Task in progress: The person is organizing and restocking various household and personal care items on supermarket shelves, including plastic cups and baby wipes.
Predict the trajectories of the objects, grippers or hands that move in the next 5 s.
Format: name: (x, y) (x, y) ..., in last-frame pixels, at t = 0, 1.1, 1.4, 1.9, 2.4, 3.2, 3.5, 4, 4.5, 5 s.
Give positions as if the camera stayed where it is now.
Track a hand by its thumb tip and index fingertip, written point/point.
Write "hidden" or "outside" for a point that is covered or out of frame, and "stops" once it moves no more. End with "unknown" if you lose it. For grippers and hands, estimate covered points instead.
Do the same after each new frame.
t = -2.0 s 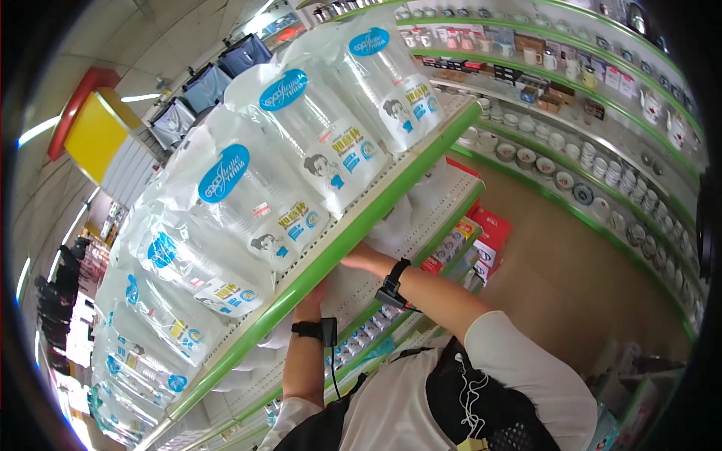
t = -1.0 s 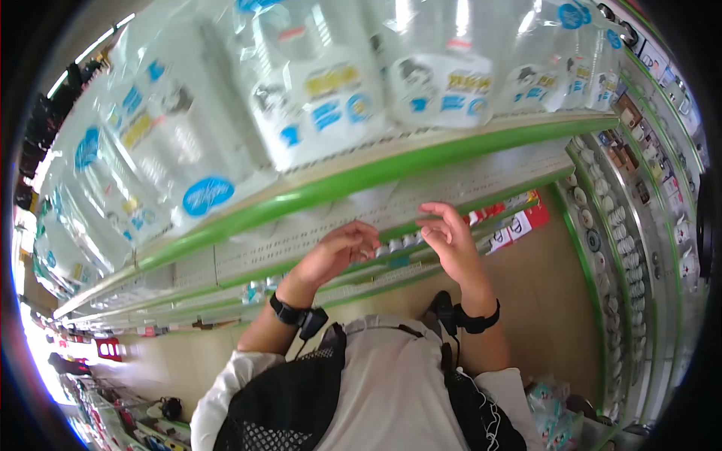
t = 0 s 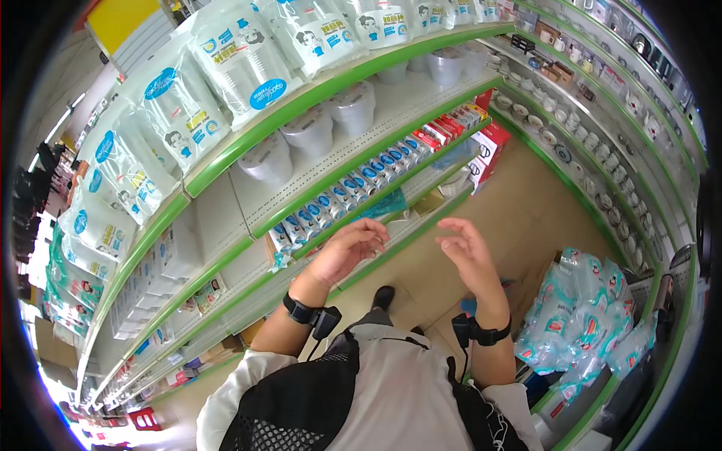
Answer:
round pack of clear plastic bowls: (267, 160) (259, 173) (253, 166) (390, 165) (445, 128) (435, 66) (429, 73) stops
left hand: (371, 232)/(382, 229) (227, 169)/(238, 163) (224, 189)/(230, 171) (340, 190)/(355, 161) (409, 136)/(415, 119) (413, 70)/(411, 65) (412, 73)/(408, 69) (421, 79)/(416, 77) (375, 110)/(377, 107) (338, 147)/(346, 143)
right hand: (445, 241)/(445, 221) (258, 170)/(278, 149) (267, 184)/(280, 154) (403, 193)/(430, 162) (459, 149)/(477, 132) (447, 74)/(456, 62) (441, 77)/(445, 67) (451, 75)/(451, 69) (406, 90)/(405, 84) (379, 131)/(382, 123)

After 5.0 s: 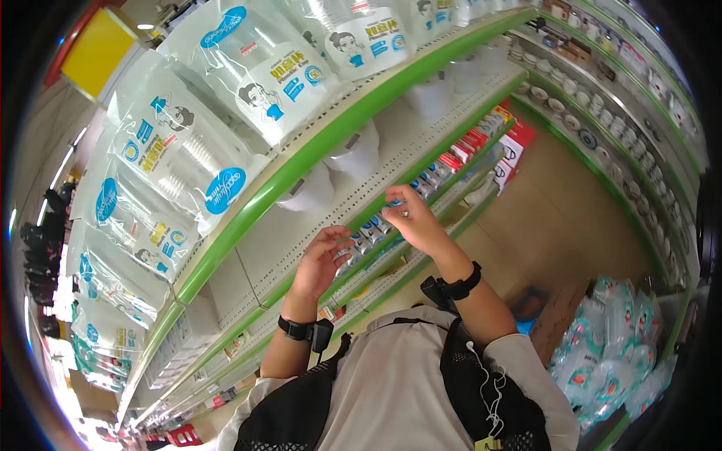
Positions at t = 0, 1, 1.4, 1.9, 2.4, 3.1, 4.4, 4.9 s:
round pack of clear plastic bowls: (307, 189) (307, 189) (307, 189) (307, 189) (307, 189) (307, 189) (384, 133) (387, 138)
round pack of clear plastic bowls: (355, 150) (355, 150) (355, 150) (352, 141) (378, 129) hidden hidden hidden
left hand: (333, 241)/(343, 227) (378, 308)/(384, 281) (340, 210)/(333, 191) (339, 160)/(344, 158) (350, 120)/(357, 120) (340, 121)/(349, 116) (361, 145)/(352, 132) (369, 136)/(363, 126)
right hand: (383, 210)/(387, 191) (458, 309)/(464, 285) (390, 198)/(402, 178) (364, 132)/(382, 121) (383, 97)/(401, 90) (363, 88)/(364, 81) (403, 121)/(412, 111) (422, 111)/(426, 104)

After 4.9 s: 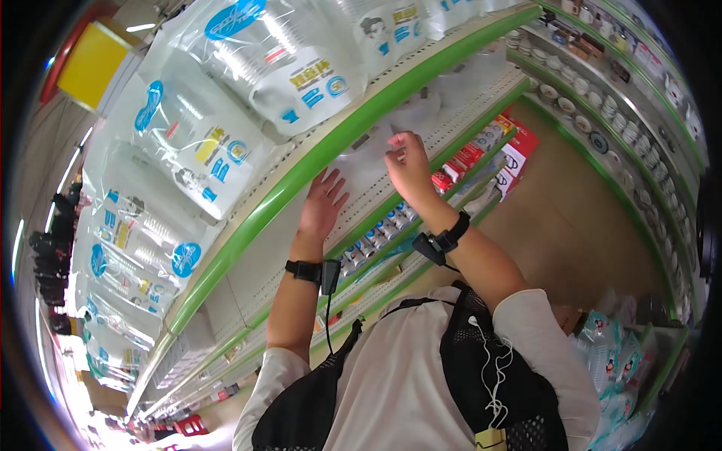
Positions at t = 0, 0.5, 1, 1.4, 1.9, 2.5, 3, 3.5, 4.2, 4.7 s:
left hand: (326, 182)/(326, 165) (227, 246)/(235, 233) (229, 244)/(238, 227) (234, 241)/(248, 225) (278, 216)/(285, 198) (230, 248)/(238, 237) (215, 244)/(224, 233) (239, 200)/(252, 191) (236, 311)/(242, 305) (238, 413)/(241, 409)
right hand: (382, 153)/(387, 143) (258, 220)/(254, 204) (240, 223)/(241, 216) (257, 220)/(253, 202) (329, 193)/(338, 163) (319, 202)/(322, 193) (314, 218)/(318, 208) (336, 238)/(339, 228) (346, 329)/(342, 317) (301, 411)/(298, 403)

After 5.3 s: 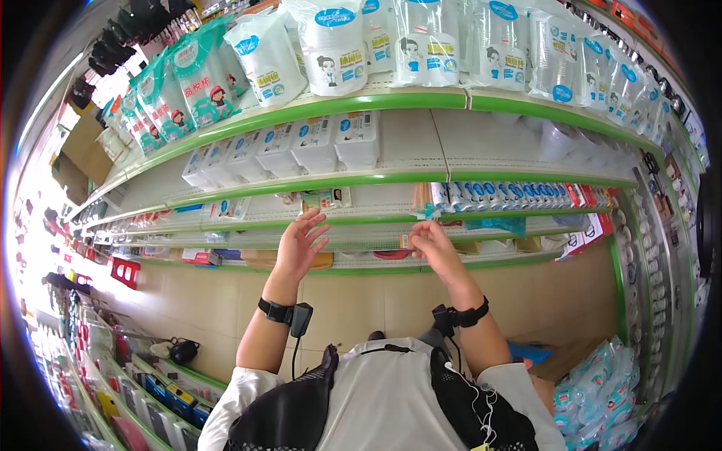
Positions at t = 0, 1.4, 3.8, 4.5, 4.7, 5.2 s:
rectangular pack of clear food containers: (358, 140) (377, 137) (376, 135) (452, 123) (450, 125) hidden
left hand: (306, 217)/(319, 208) (360, 151)/(358, 139) (358, 114)/(353, 108) (456, 101)/(450, 95) (455, 103)/(449, 94) (444, 114)/(439, 105)
right hand: (415, 234)/(415, 227) (400, 139)/(404, 132) (397, 87)/(392, 91) (502, 100)/(493, 111) (501, 100)/(492, 109) (503, 104)/(499, 108)

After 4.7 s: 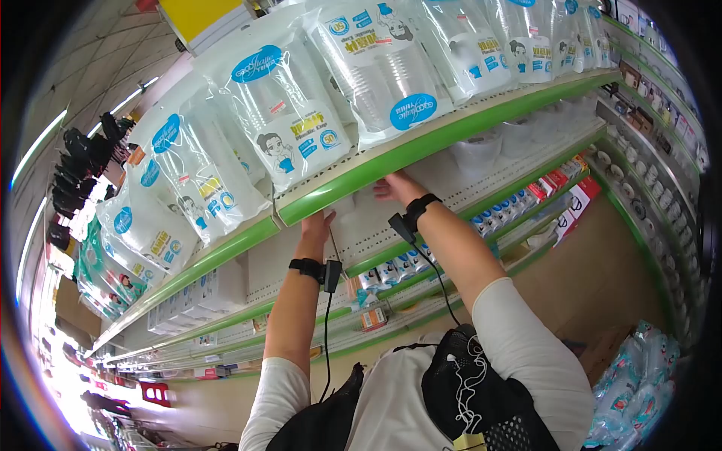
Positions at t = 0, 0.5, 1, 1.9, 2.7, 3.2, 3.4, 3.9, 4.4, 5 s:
rectangular pack of clear food containers: (223, 286) (223, 286) (228, 293) (313, 264) (377, 215) stops
rectangular pack of clear food containers: hidden hidden hidden hidden hidden hidden hidden hidden (283, 261) (310, 258)
left hand: (319, 195)/(313, 183) (319, 208)/(314, 197) (206, 306)/(196, 296) (275, 291)/(278, 269) (294, 251)/(300, 243) (205, 269)/(211, 266) (215, 263)/(218, 256) (218, 272)/(226, 268) (270, 259)/(269, 246) (297, 255)/(295, 253)
right hand: (375, 156)/(377, 166) (377, 160)/(382, 161) (221, 286)/(235, 276) (319, 265)/(316, 256) (404, 199)/(403, 200) (245, 254)/(248, 252) (224, 254)/(225, 249) (228, 261)/(229, 251) (290, 256)/(310, 245) (332, 235)/(340, 236)

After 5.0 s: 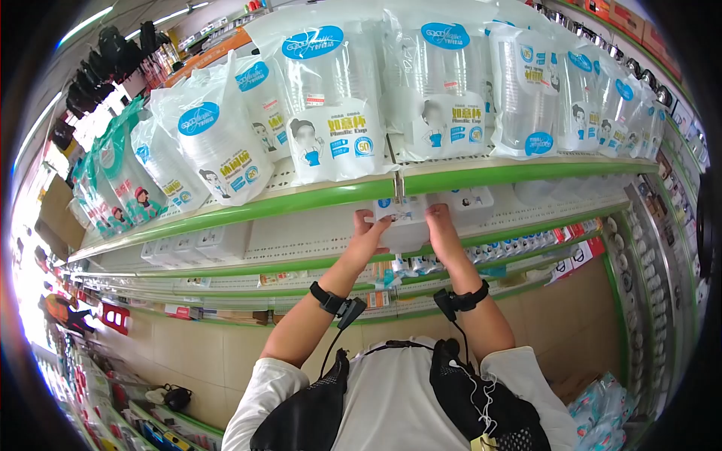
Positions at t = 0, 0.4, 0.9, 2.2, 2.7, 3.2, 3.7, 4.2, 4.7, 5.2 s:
rectangular pack of clear food containers: hidden hidden hidden (372, 189) (361, 183) stops
rectangular pack of clear food containers: (470, 205) (470, 205) (470, 205) (470, 205) (470, 205) (470, 205) (454, 203) (345, 233) (304, 235) (319, 235)
rectangular pack of clear food containers: (400, 222) (355, 224) (340, 222) (333, 208) (325, 192) (320, 186) (322, 200) hidden hidden hidden
left hand: (388, 216)/(377, 212) (332, 222)/(328, 219) (320, 213)/(313, 210) (315, 209)/(307, 204) (302, 182)/(299, 178) (302, 178)/(302, 181) (435, 211)/(433, 200) (325, 237)/(324, 223) (282, 234)/(288, 228) (312, 232)/(296, 217)
right hand: (428, 207)/(426, 210) (410, 168)/(400, 178) (417, 177)/(410, 191) (385, 189)/(407, 183) (366, 171)/(382, 162) (364, 186)/(379, 166) (477, 195)/(483, 189) (358, 231)/(371, 213) (327, 222)/(335, 213) (448, 164)/(458, 168)

